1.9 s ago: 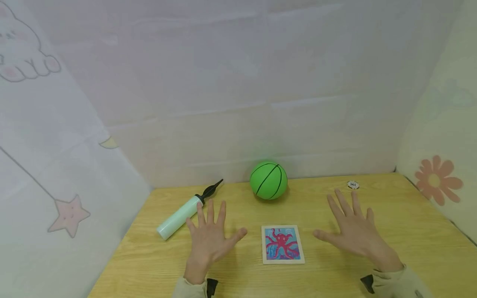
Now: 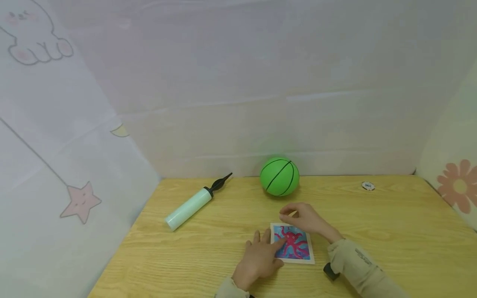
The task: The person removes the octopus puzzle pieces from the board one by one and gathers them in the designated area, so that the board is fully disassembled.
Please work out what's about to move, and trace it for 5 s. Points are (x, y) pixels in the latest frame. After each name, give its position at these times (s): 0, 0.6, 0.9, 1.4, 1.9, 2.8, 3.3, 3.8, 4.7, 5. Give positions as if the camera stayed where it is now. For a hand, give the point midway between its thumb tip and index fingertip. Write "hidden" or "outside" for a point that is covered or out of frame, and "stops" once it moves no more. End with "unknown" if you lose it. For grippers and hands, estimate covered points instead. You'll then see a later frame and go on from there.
right hand: (274, 216) (271, 219) (272, 221) (271, 224) stops

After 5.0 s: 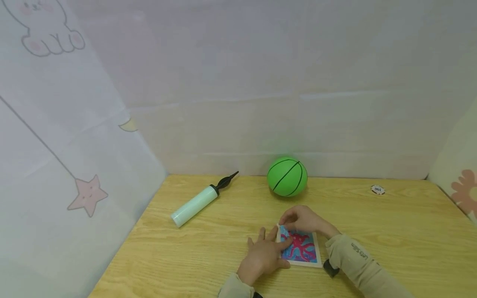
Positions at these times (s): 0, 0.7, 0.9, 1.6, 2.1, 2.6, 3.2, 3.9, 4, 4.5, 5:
blue and pink puzzle piece: (285, 230) (305, 220) (315, 220) (331, 227) stops
right hand: (277, 226) (299, 215) (308, 214) (323, 220) (322, 222) (321, 222) (308, 214) (285, 222) (285, 224) (288, 231) (287, 230)

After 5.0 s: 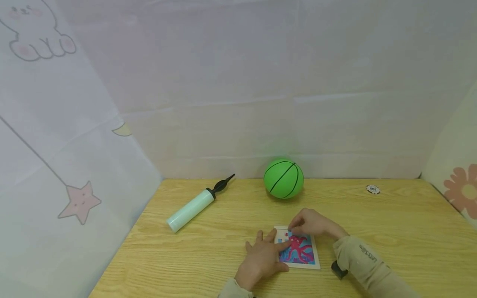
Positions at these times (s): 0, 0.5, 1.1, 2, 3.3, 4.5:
blue and pink puzzle piece: (293, 234) (293, 234) (293, 233) (295, 227) (347, 220) (356, 230)
right hand: (284, 232) (283, 229) (284, 229) (286, 223) (337, 214) (349, 228)

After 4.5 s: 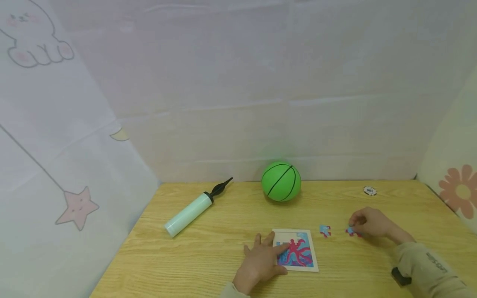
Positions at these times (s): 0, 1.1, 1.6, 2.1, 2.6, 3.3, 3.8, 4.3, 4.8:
blue and pink puzzle piece: (303, 238) (303, 238) (303, 238) (303, 238) (303, 238) (303, 238) (301, 234) (303, 233) (321, 229)
right hand: (346, 229) (307, 222) (292, 228) (292, 231) (291, 231) (293, 230) (292, 232) (295, 230) (313, 223)

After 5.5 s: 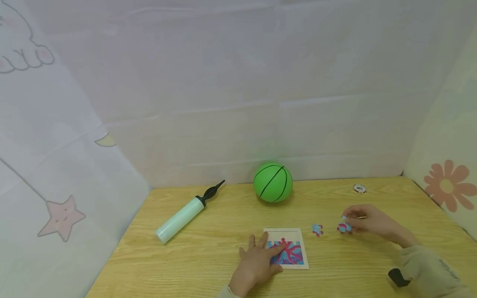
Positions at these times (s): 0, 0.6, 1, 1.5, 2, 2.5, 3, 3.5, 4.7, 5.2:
blue and pink puzzle piece: (344, 226) (371, 230) stops
right hand: (338, 218) (361, 223) (362, 225) (360, 227) (359, 225) (325, 221) (284, 232) (268, 235) (264, 238) (265, 238)

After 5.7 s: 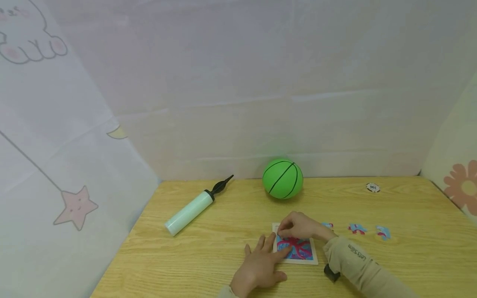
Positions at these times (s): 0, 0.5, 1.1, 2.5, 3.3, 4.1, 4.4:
blue and pink puzzle piece: (282, 242) (282, 242) (282, 241) (335, 238) (335, 249) stops
right hand: (272, 235) (272, 235) (273, 236) (325, 231) (323, 243) (320, 240) (310, 238)

